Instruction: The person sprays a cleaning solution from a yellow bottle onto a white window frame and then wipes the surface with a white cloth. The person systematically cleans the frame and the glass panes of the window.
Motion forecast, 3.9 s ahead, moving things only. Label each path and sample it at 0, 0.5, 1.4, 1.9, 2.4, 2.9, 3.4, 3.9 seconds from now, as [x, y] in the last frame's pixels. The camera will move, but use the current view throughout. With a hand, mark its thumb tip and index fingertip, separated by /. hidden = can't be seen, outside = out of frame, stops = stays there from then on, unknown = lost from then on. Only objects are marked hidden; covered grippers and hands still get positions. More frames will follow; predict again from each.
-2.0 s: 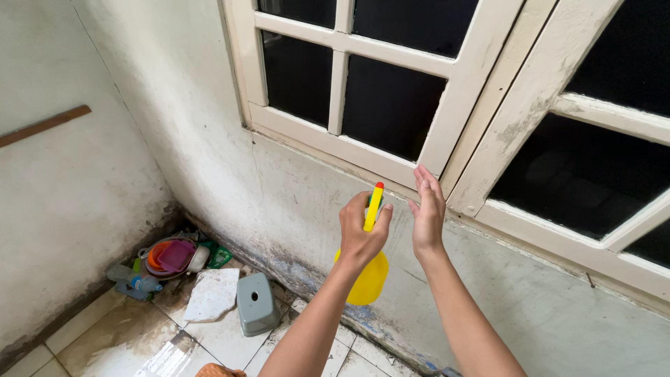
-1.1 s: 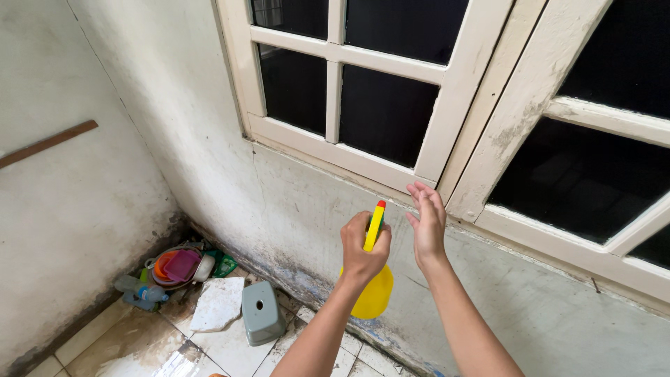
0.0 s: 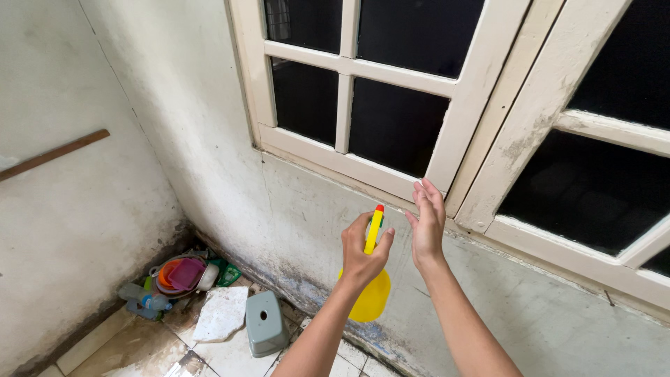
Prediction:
yellow spray bottle: [368, 276] [333, 265] [298, 247] [287, 242] [267, 231] [254, 223] [244, 223] [287, 243]
left hand: [388, 230]/[380, 220] [349, 217]/[343, 206] [314, 202]/[306, 193] [298, 195]/[291, 189] [276, 188]/[268, 182] [257, 178]/[253, 184] [255, 180]/[249, 172] [307, 196]/[301, 188]
right hand: [424, 192]/[422, 179] [385, 184]/[384, 171] [340, 176]/[339, 167] [321, 158]/[323, 149] [296, 156]/[301, 144] [275, 150]/[286, 137] [285, 151]/[298, 139] [344, 153]/[360, 139]

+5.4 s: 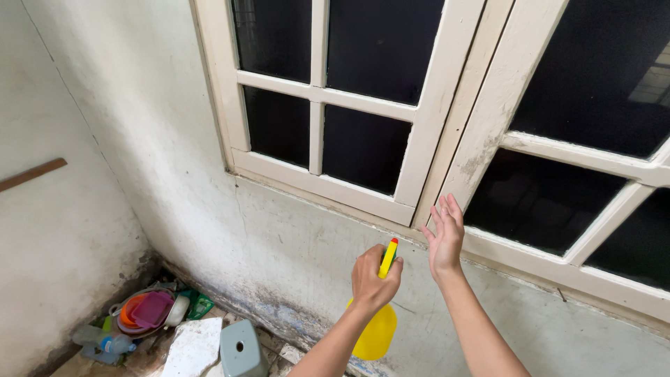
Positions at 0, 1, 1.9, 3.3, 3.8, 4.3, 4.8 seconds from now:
yellow spray bottle: [376, 312] [297, 313] outside outside outside outside outside
left hand: [398, 259]/[388, 262] [298, 262]/[294, 251] [182, 353]/[179, 355] outside outside outside outside
right hand: [447, 211]/[450, 195] [313, 229]/[298, 230] [178, 360]/[169, 341] outside outside outside outside

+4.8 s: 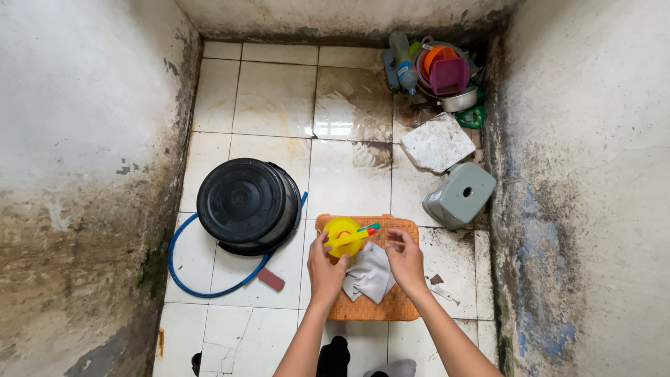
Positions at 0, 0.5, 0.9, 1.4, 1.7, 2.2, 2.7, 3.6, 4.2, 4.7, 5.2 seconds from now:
white cloth with yellow tag: [368, 273] [368, 273] [368, 273] [383, 283] [456, 295] [618, 329] outside outside outside outside outside
left hand: [346, 255]/[327, 232] [348, 281]/[329, 267] [347, 287]/[320, 277] [379, 287]/[377, 284] [442, 276]/[440, 280] [558, 275]/[542, 280] outside outside outside outside outside
right hand: [388, 245]/[389, 232] [373, 287]/[375, 273] [378, 297]/[378, 284] [392, 294]/[395, 261] [445, 278]/[438, 262] [578, 304]/[580, 292] outside outside outside outside outside

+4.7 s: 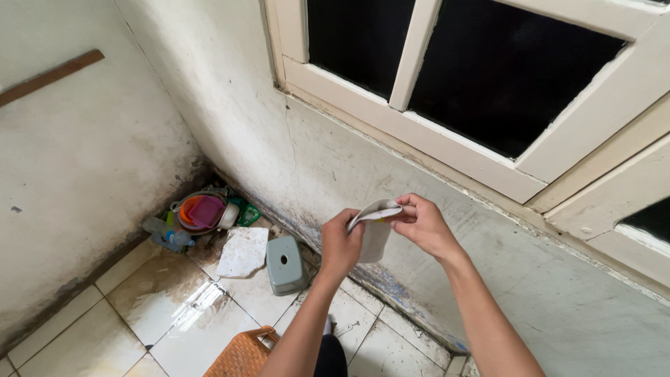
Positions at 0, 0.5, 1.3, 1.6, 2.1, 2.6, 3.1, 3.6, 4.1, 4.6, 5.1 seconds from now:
white cloth with yellow tag: [374, 225] [363, 190] [391, 193] [397, 198] [390, 208] [404, 189] [419, 192] [420, 180] [414, 172] [446, 190] [413, 174]
left hand: [360, 221]/[363, 215] [358, 176]/[360, 173] [389, 169]/[392, 169] [392, 171]/[396, 170] [381, 179]/[389, 175] [392, 168]/[399, 160] [387, 143]/[385, 120] [380, 136]/[378, 121] [372, 135]/[377, 121] stops
right hand: [393, 223]/[393, 207] [384, 178]/[392, 176] [416, 185]/[416, 182] [421, 185]/[425, 192] [420, 194]/[421, 198] [437, 184]/[441, 178] [449, 171]/[453, 162] [412, 154]/[417, 151] [399, 149]/[406, 141] [439, 165]/[450, 160] [395, 149]/[402, 138]

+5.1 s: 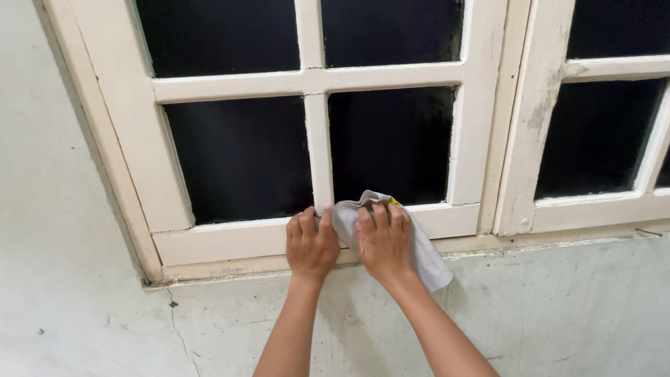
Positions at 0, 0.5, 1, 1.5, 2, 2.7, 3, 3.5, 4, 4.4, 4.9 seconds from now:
white cloth with yellow tag: [390, 238] [413, 234] [370, 243] [417, 241] [366, 242] [408, 242] [381, 240] [384, 244] [422, 240] [444, 247] [464, 214]
left hand: [327, 222]/[326, 205] [327, 221]/[327, 205] [326, 223]/[327, 205] [328, 221]/[327, 206] [329, 223]/[326, 205] [327, 222]/[328, 206] [327, 221]/[334, 207] [328, 223]/[334, 206] [363, 222]/[369, 207] [373, 213]/[374, 208] [371, 214]/[374, 206]
right hand: [358, 225]/[361, 209] [413, 216]/[417, 207] [342, 220]/[341, 213] [421, 211]/[420, 206] [355, 220]/[349, 206] [407, 217]/[405, 204] [373, 219]/[376, 210] [383, 218]/[379, 209] [419, 217]/[420, 206] [447, 223]/[447, 209] [455, 192]/[457, 174]

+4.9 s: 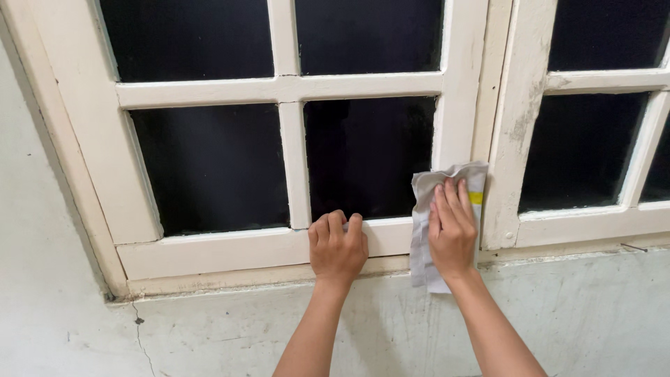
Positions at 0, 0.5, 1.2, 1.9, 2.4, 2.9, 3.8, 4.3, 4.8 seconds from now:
white cloth with yellow tag: [446, 226] [443, 258] [450, 200] [459, 224] [463, 190] [465, 245] [453, 218] [390, 211] [389, 184]
left hand: [351, 227]/[354, 218] [352, 227]/[355, 217] [352, 228]/[356, 219] [354, 229]/[357, 219] [354, 228]/[357, 218] [330, 205]/[330, 192] [314, 198]/[313, 178] [313, 198]/[313, 177] [303, 201]/[300, 168]
right hand: [436, 203]/[438, 185] [439, 247]/[436, 224] [424, 191]/[449, 154] [436, 209]/[448, 180] [435, 174]/[447, 142] [431, 236]/[449, 205] [433, 200]/[432, 170] [359, 199]/[361, 165] [355, 172]/[356, 137]

